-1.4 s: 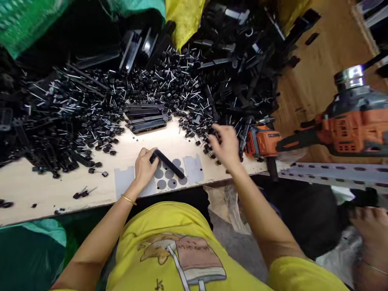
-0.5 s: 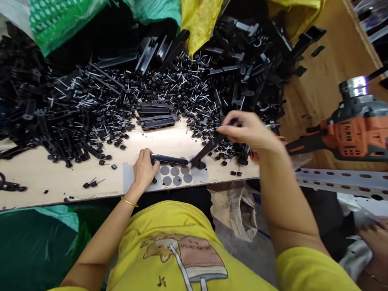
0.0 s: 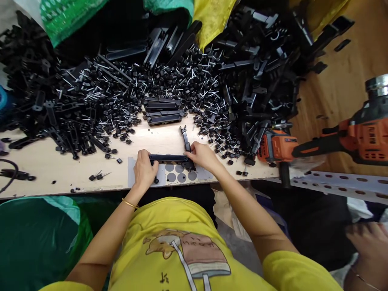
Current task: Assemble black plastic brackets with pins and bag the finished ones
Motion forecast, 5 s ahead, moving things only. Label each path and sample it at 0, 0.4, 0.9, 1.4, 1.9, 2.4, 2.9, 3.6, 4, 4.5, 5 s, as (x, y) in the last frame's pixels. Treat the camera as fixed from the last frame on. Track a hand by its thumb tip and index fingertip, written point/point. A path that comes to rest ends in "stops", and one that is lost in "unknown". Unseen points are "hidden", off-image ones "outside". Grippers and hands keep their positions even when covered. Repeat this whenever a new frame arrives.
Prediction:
black plastic channel bracket with ball-end link: (168, 158) (169, 159) (176, 175) (171, 179) (170, 182) (172, 178) (164, 157) stops
long black plastic forked arm: (187, 145) (203, 146) (202, 143) (191, 150) (198, 155) (198, 152) (196, 157) (193, 157) (195, 158) stops
metal pin with black cap: hidden hidden hidden hidden hidden hidden hidden hidden (199, 127) (188, 151) hidden
left hand: (153, 161)/(151, 156) (172, 163)/(174, 158) (180, 171)/(179, 164) (173, 180)/(172, 169) (171, 185)/(173, 175) (173, 179)/(178, 171) (166, 158)/(172, 156) (168, 158)/(175, 155) (171, 159)/(178, 151) (133, 135)/(135, 134) (145, 155)/(141, 151)
right hand: (188, 151)/(194, 152) (194, 144)/(197, 150) (196, 139)/(190, 146) (183, 148)/(180, 158) (187, 149)/(180, 162) (193, 146)/(190, 159) (198, 167)/(202, 175) (180, 164)/(179, 153) (201, 129)/(198, 126) (189, 152)/(190, 149) (182, 158)/(179, 157)

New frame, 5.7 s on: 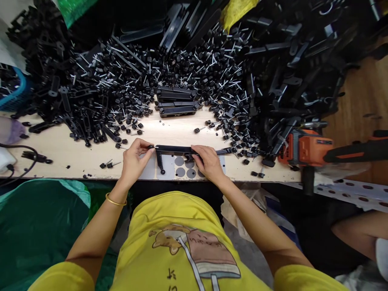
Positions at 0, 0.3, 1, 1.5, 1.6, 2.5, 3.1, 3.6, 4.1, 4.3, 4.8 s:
black plastic channel bracket with ball-end link: (175, 149) (176, 149) (176, 147) (180, 145) (180, 144) (172, 205) (170, 187) (179, 173) (186, 205) (190, 157) (170, 126)
long black plastic forked arm: (211, 154) (211, 153) (210, 153) (212, 154) (212, 152) (196, 213) (189, 192) (195, 171) (214, 204) (205, 150) hidden
left hand: (155, 151)/(151, 148) (157, 149)/(157, 147) (157, 154)/(160, 145) (172, 167)/(176, 141) (174, 167)/(176, 141) (176, 216)/(186, 198) (178, 217)/(179, 185) (193, 190)/(185, 165) (211, 249)/(203, 188) (202, 167)/(194, 144) (195, 135)/(192, 119)
right hand: (195, 156)/(189, 147) (193, 158)/(190, 147) (190, 159)/(192, 142) (188, 155)/(194, 137) (188, 155)/(192, 137) (194, 224)/(204, 216) (178, 228)/(189, 218) (187, 195)/(200, 188) (176, 189)/(157, 173) (212, 151)/(199, 139) (167, 87)/(168, 79)

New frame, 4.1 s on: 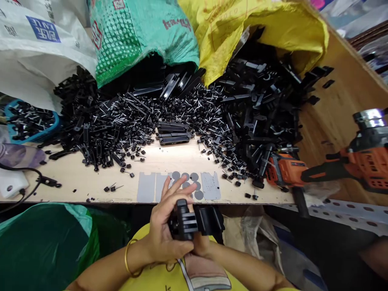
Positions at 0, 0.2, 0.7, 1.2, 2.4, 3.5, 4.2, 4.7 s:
black plastic channel bracket with ball-end link: (184, 220) (187, 177) (171, 150) hidden (177, 149) stops
long black plastic forked arm: (209, 220) (201, 171) hidden hidden (177, 144) stops
black plastic channel bracket: hidden hidden hidden hidden (185, 84) (194, 176) stops
short black ball-end link: hidden hidden hidden hidden (111, 133) (173, 174) (177, 177) (181, 174)
left hand: (197, 242)/(194, 199) (196, 185)/(189, 165) (193, 158)/(189, 144) (180, 163)/(180, 149) (117, 134)/(112, 124) (176, 173)/(176, 165) (181, 176)/(181, 168) (182, 174)/(181, 167)
right hand: (175, 205)/(158, 190) (205, 172)/(194, 162) (168, 122)/(169, 116) (154, 104)/(148, 101) (190, 94)/(196, 95) (185, 172)/(186, 162) (189, 181)/(186, 167) (189, 180)/(186, 166)

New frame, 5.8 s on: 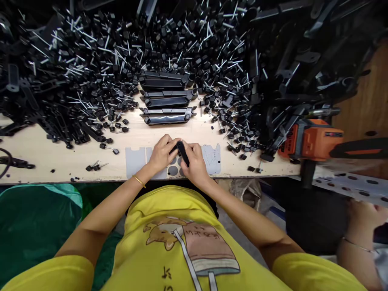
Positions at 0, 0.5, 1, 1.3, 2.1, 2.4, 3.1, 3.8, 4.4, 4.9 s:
black plastic channel bracket: (183, 154) (181, 151) (184, 158) (179, 148) (173, 160) (176, 171) (173, 183) (170, 181) (157, 154) (165, 151)
short black ball-end link: (173, 149) (170, 145) (163, 144) (166, 156) (173, 193) (180, 205) (178, 221) (169, 214) (157, 186) (149, 166)
long black plastic forked arm: hidden hidden (286, 94) (229, 140) (216, 145) (209, 149) (192, 156) (201, 151) (191, 157) (195, 154)
left hand: (176, 148)/(182, 140) (175, 146)/(181, 140) (176, 155)/(188, 151) (175, 154)/(175, 151) (178, 164)/(179, 160) (184, 176)/(181, 166) (175, 188)/(174, 177) (169, 182)/(174, 172) (163, 158)/(173, 150) (173, 156)/(180, 147)
right hand: (184, 160)/(179, 138) (179, 158)/(176, 140) (299, 91)/(290, 86) (235, 140)/(223, 141) (202, 153)/(207, 155) (197, 146)/(188, 153) (182, 159)/(178, 172) (189, 152)/(187, 164) (197, 161)/(200, 158) (194, 144)/(191, 135)

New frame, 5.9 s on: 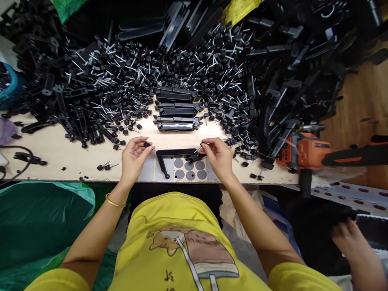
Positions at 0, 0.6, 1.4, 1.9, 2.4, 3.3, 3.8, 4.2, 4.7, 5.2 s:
black plastic channel bracket: (177, 152) (178, 151) (178, 151) (178, 147) (179, 143) (172, 146) (176, 145) (176, 144) (176, 146) (157, 180)
short black ball-end link: (162, 166) (163, 166) (163, 165) (160, 158) (161, 148) (160, 152) (162, 151) (164, 150) (159, 155) (130, 167)
long black plastic forked arm: (211, 151) (213, 150) (213, 151) (212, 153) (213, 152) (208, 154) (208, 154) (208, 154) (205, 154) (187, 191)
metal pin with black cap: (147, 145) (159, 154) (159, 151) (159, 142) hidden hidden hidden hidden hidden hidden
metal pin with black cap: (202, 145) (196, 151) hidden hidden hidden hidden hidden hidden hidden hidden
left hand: (152, 147)/(146, 140) (160, 156)/(160, 151) (163, 152)/(160, 149) (164, 148)/(160, 140) (163, 157)/(161, 145) (161, 160)/(157, 145) (163, 157)/(159, 142) (165, 157)/(158, 141) (154, 163)/(173, 146) (159, 180)/(176, 172)
right hand: (203, 146)/(202, 145) (198, 154)/(193, 152) (198, 159)/(192, 151) (195, 159)/(193, 147) (196, 157)/(193, 145) (173, 154)/(166, 137) (172, 150)/(160, 139) (170, 152)/(159, 139) (200, 157)/(201, 151) (185, 196)/(193, 189)

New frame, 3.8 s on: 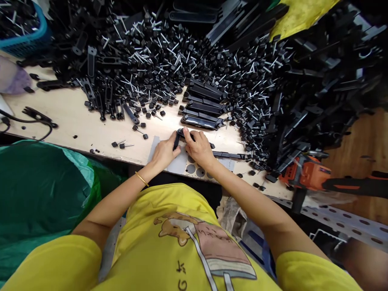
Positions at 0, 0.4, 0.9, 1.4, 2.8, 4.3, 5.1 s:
black plastic channel bracket: (193, 138) (193, 138) (194, 139) (174, 167) (208, 164) (197, 135) (197, 135)
short black ball-end link: (176, 141) (177, 141) (176, 145) (150, 150) hidden hidden hidden
long black plastic forked arm: (223, 154) (223, 154) (220, 153) (200, 183) (227, 169) (198, 128) (198, 128)
black plastic channel bracket: hidden hidden hidden hidden hidden (202, 161) (215, 161)
short black ball-end link: hidden hidden hidden hidden hidden (129, 114) (182, 151)
left hand: (179, 147)/(177, 132) (180, 148)/(176, 130) (170, 150)/(195, 138) (177, 167)/(194, 163) (223, 183)/(235, 155) (140, 134)/(142, 127) (171, 152)/(174, 153)
right hand: (189, 143)/(180, 128) (186, 143)/(179, 129) (214, 155)/(216, 149) (198, 188)/(205, 183) (218, 150)/(217, 143) (202, 164)/(201, 155) (223, 171)/(205, 162)

